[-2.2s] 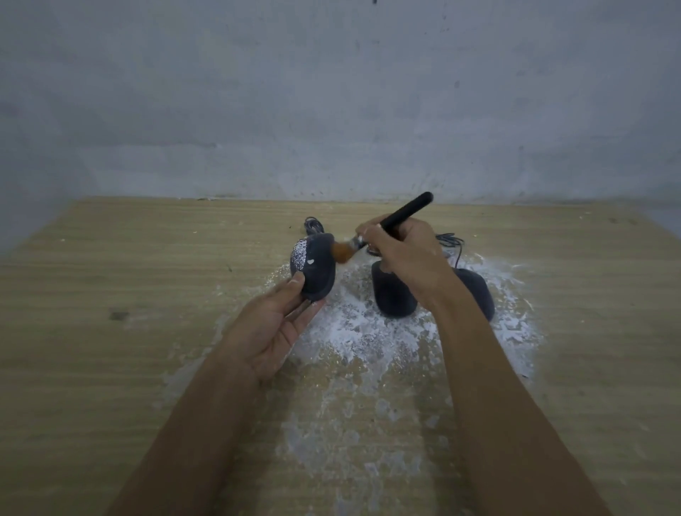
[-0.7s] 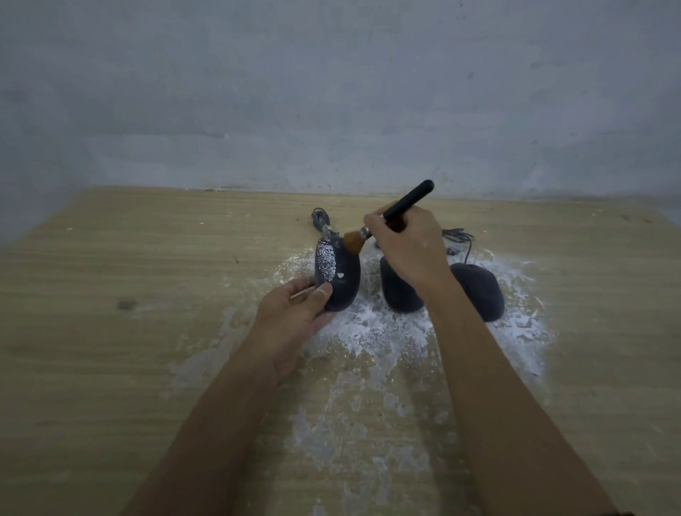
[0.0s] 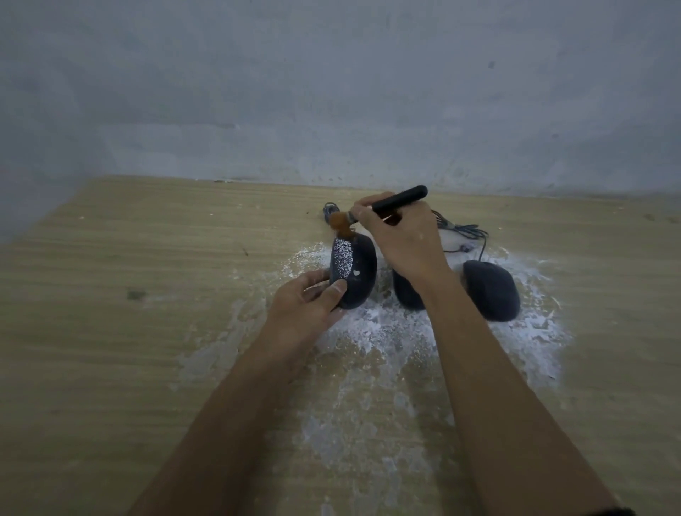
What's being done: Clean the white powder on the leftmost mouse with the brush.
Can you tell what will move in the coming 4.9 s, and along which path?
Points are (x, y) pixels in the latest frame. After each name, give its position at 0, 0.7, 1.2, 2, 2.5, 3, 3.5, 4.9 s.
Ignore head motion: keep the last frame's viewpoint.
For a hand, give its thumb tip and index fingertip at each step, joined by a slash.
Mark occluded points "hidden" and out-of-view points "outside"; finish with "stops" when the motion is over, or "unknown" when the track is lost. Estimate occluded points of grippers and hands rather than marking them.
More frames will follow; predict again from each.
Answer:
black wired mouse with white logo: (353, 270) (352, 270) (353, 269) (352, 271) (352, 270) (347, 273) (349, 276) (340, 265)
black-handled brush with orange bristles: (379, 207) (395, 196) (378, 206) (398, 201) (375, 203) (381, 208) (372, 223) (377, 247)
left hand: (342, 285)/(338, 273) (340, 286)/(337, 274) (341, 285)/(338, 276) (339, 284)/(339, 277) (340, 283)/(336, 278) (334, 276)/(338, 281) (314, 280)/(332, 282) (339, 271)/(340, 275)
right hand: (362, 205)/(356, 209) (375, 197)/(370, 207) (357, 206)/(353, 211) (374, 206)/(370, 216) (353, 206)/(346, 212) (357, 216)/(356, 225) (351, 233)/(349, 240) (358, 256)/(360, 265)

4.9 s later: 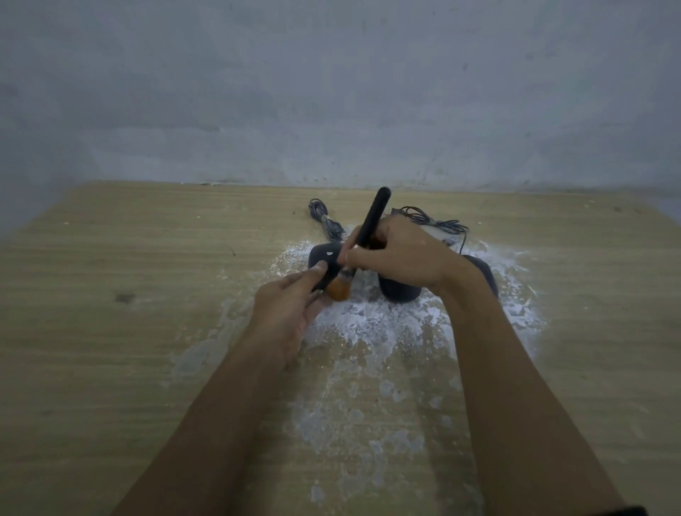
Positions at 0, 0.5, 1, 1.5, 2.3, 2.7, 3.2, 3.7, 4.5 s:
black-handled brush with orange bristles: (360, 243) (369, 198) (357, 192) (356, 198) (342, 217) (328, 234) (357, 211) (340, 232) (432, 191)
left hand: (325, 267)/(327, 271) (335, 270)/(302, 245) (333, 272)/(291, 244) (329, 275)/(293, 257) (330, 272)/(291, 258) (331, 270)/(285, 250) (317, 261)/(296, 249) (286, 272)/(298, 257) (329, 305)/(308, 265)
right hand: (342, 251)/(345, 260) (350, 201)/(345, 210) (337, 196)/(335, 202) (336, 207)/(333, 219) (326, 225)/(327, 235) (310, 248)/(312, 256) (339, 213)/(338, 227) (324, 240)/(325, 251) (407, 181)/(402, 189)

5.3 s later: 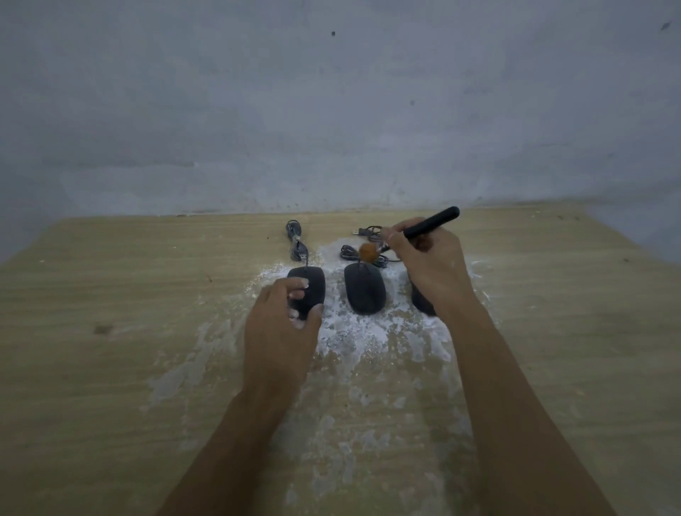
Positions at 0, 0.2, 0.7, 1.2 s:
black-handled brush with orange bristles: (410, 232) (455, 253) (515, 286) (483, 287)
left hand: (320, 306)/(303, 282) (372, 312)/(369, 298) (445, 337)/(445, 328) (439, 334)/(438, 324)
right hand: (387, 226)/(390, 234) (439, 245)/(435, 246) (510, 283)/(512, 279) (480, 285)/(484, 289)

